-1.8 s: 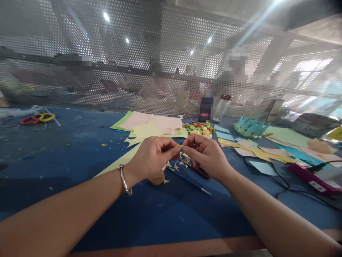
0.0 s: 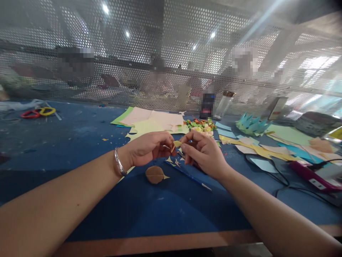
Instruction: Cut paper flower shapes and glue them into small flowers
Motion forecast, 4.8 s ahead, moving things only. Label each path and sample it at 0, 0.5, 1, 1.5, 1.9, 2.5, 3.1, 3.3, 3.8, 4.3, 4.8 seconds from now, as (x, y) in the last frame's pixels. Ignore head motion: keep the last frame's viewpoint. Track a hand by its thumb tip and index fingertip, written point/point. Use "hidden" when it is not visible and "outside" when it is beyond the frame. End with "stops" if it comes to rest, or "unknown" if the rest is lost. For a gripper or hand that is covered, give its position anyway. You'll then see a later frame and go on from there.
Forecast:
peach paper petal: (173, 148) (174, 147) (173, 147) (175, 142) (176, 145) (177, 144) (178, 144) (177, 144) (177, 145) (177, 147) (178, 148)
left hand: (174, 145)/(175, 144) (178, 144)/(180, 143) (178, 140)/(181, 141) (179, 139)/(180, 133) (181, 144)/(180, 137) (180, 143)/(177, 138) (182, 144)/(180, 138) (181, 146)/(181, 138) (181, 147)/(181, 137) (182, 149)/(180, 129) (182, 150)/(178, 127)

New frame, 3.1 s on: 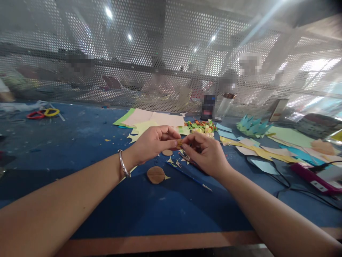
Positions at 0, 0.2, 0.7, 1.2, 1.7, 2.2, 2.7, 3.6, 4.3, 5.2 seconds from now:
left hand: (183, 144)/(181, 139) (182, 146)/(182, 139) (182, 148)/(182, 137) (183, 149)/(181, 130) (183, 150)/(179, 128) (182, 141)/(175, 130) (181, 142)/(173, 133) (183, 138)/(173, 131) (180, 142)/(171, 135) (182, 142)/(182, 139)
right hand: (183, 147)/(183, 145) (182, 147)/(183, 146) (181, 145)/(183, 145) (181, 144)/(183, 145) (182, 143)/(183, 146) (184, 139)/(187, 144) (184, 140)/(185, 145) (184, 138)/(188, 144) (182, 141)/(182, 146) (180, 142)/(185, 143)

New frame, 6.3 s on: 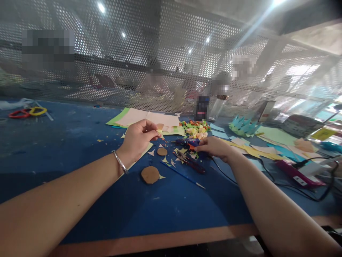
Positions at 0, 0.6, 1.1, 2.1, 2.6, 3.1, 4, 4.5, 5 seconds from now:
small yellow paper flower piece: (160, 132) (159, 131) (159, 132) (162, 133) (162, 133) (162, 132) (161, 132) (165, 139) (168, 144)
peach paper petal: (160, 127) (161, 127) (160, 127) (164, 127) (163, 126) (163, 126) (163, 127) (168, 137) (168, 147)
blue hot glue gun: (190, 144) (200, 123) (198, 119) (193, 126) (192, 126) (193, 126) (192, 130) (186, 142) hidden
left hand: (160, 133)/(157, 130) (160, 132)/(157, 130) (160, 132)/(157, 130) (164, 133)/(160, 131) (164, 133)/(160, 132) (164, 133)/(160, 131) (163, 133)/(157, 128) (167, 143)/(165, 136) (170, 145)/(168, 140)
right hand: (193, 150)/(200, 151) (197, 132)/(205, 136) (192, 133)/(199, 135) (191, 138)/(199, 144) (192, 138)/(200, 147) (192, 138)/(200, 146) (190, 136)/(196, 143) (191, 138)/(196, 141) (174, 149)/(173, 148)

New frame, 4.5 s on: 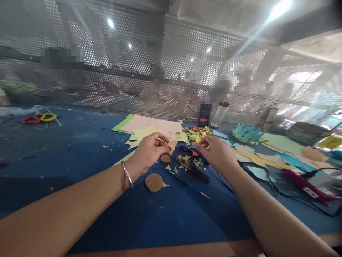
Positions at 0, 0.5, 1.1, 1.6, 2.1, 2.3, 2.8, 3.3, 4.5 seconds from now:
small yellow paper flower piece: (170, 146) (172, 151) (176, 153) hidden hidden hidden hidden hidden hidden
peach paper petal: (173, 144) (173, 154) (177, 154) (178, 152) (178, 152) (179, 150) (178, 149) (177, 150) (178, 146)
left hand: (172, 150)/(169, 143) (175, 152)/(172, 147) (178, 158)/(181, 153) (180, 153)/(177, 155) (181, 153)/(178, 156) (176, 146)/(175, 149) (175, 148)/(175, 149) (177, 146)/(176, 144) (180, 149)/(178, 144)
right hand: (195, 145)/(200, 148) (178, 156)/(178, 155) (183, 154)/(183, 157) (183, 157)/(180, 157) (183, 155)/(184, 159) (185, 152)/(187, 157) (182, 151)/(186, 157) (182, 152)/(182, 156) (181, 152)/(180, 153)

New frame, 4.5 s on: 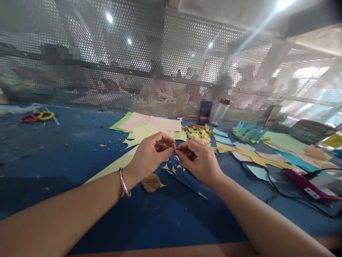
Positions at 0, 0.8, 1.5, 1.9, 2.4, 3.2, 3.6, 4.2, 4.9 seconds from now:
peach paper petal: (174, 146) (174, 149) (178, 149) (177, 147) (176, 148) (176, 151) (175, 150) (173, 154) (169, 143)
left hand: (177, 150)/(174, 144) (174, 150)/(173, 146) (180, 153)/(176, 144) (178, 154)/(175, 143) (178, 155)/(177, 145) (179, 157)/(179, 149) (175, 149)/(176, 149) (178, 150)/(176, 149) (171, 143)/(168, 141)
right hand: (177, 152)/(177, 153) (178, 153)/(177, 154) (182, 151)/(182, 151) (181, 151)/(179, 151) (179, 151)/(178, 152) (180, 151)/(178, 153) (180, 153)/(177, 155) (180, 155)/(175, 157) (185, 149)/(183, 149)

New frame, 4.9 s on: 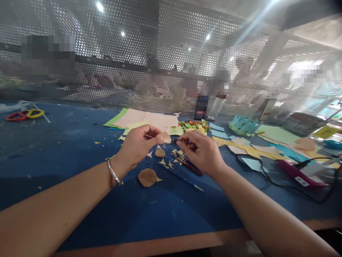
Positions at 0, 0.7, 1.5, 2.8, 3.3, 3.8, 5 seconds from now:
peach paper petal: (165, 138) (160, 135) (160, 137) (158, 141) (157, 139) (157, 139) (159, 142)
blue hot glue gun: (179, 141) (189, 144) (203, 122) (187, 129) (193, 121) (190, 130) (185, 138)
left hand: (167, 137)/(164, 136) (160, 133)/(156, 130) (160, 135)/(155, 133) (157, 139)/(156, 136) (157, 137)/(155, 135) (156, 138)/(156, 136) (160, 139)/(158, 138)
right hand: (181, 143)/(179, 143) (196, 152)/(201, 153) (202, 127)/(206, 131) (188, 142)/(195, 144) (190, 135)/(195, 138) (185, 140)/(196, 154) (181, 145)/(195, 158)

